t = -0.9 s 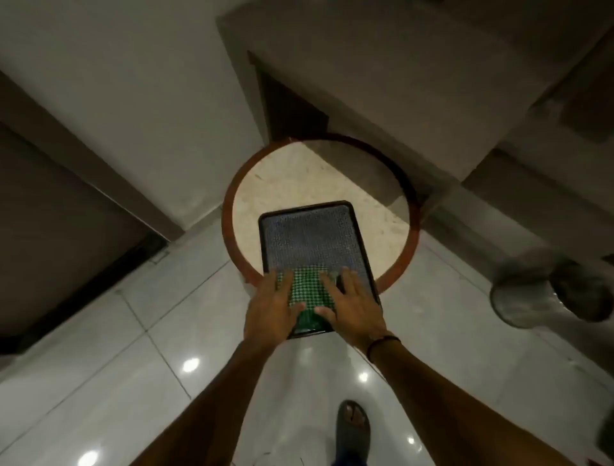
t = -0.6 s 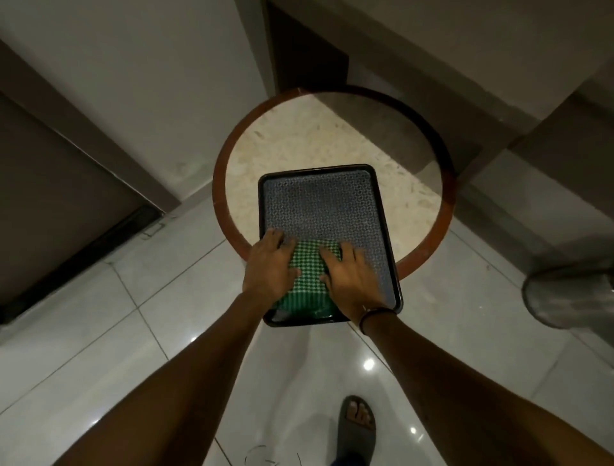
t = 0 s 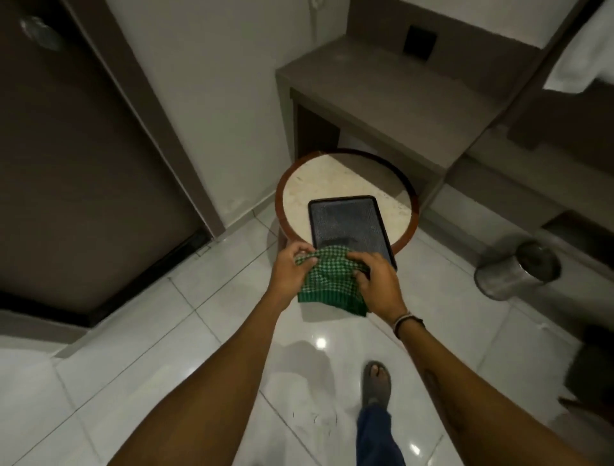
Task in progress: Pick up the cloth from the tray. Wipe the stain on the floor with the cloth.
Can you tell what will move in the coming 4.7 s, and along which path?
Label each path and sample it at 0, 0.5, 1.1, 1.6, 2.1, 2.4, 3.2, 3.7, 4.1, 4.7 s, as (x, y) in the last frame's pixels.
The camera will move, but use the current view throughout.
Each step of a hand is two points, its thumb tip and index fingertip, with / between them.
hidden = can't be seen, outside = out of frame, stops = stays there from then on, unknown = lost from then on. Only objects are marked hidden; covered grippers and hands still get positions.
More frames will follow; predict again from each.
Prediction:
green checkered cloth: (332, 279) (282, 398) outside (311, 455) (328, 446) (328, 448) (331, 408) (307, 396) (315, 393) (311, 408)
left hand: (313, 263)/(313, 257) (253, 386)/(253, 365) outside (292, 450)/(289, 428) (288, 444)/(283, 421) (287, 442)/(282, 417) (280, 425)/(276, 402) (279, 425)/(276, 402) (271, 421)/(266, 399) (291, 426)/(283, 395)
right hand: (361, 275)/(350, 258) (318, 394)/(311, 369) outside (320, 462)/(329, 440) (324, 439)/(341, 428) (321, 446)/(332, 428) (326, 399)/(345, 396) (300, 394)/(313, 381) (305, 390)/(319, 378) (301, 407)/(310, 388)

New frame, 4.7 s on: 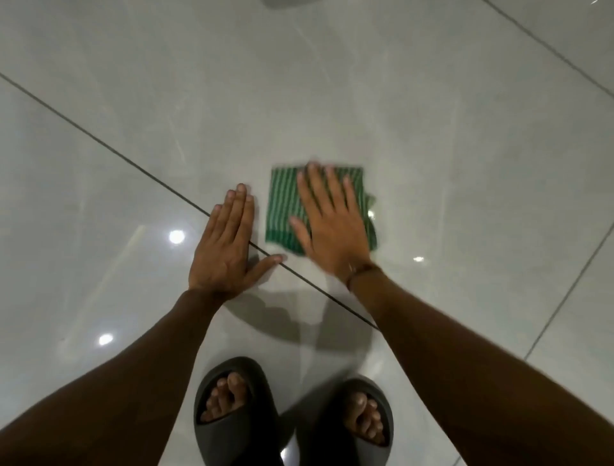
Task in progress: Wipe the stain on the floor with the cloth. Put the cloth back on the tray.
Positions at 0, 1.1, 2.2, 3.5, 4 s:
green checkered cloth: (319, 209) (381, 267) (343, 238) (336, 243) hidden
left hand: (279, 255)/(244, 196) (261, 233)/(245, 192) (220, 232)/(196, 196) (320, 230)/(305, 230) unknown
right hand: (295, 213)/(311, 168) (353, 271)/(371, 227) (312, 251)/(322, 203) (350, 236)/(359, 211) unknown

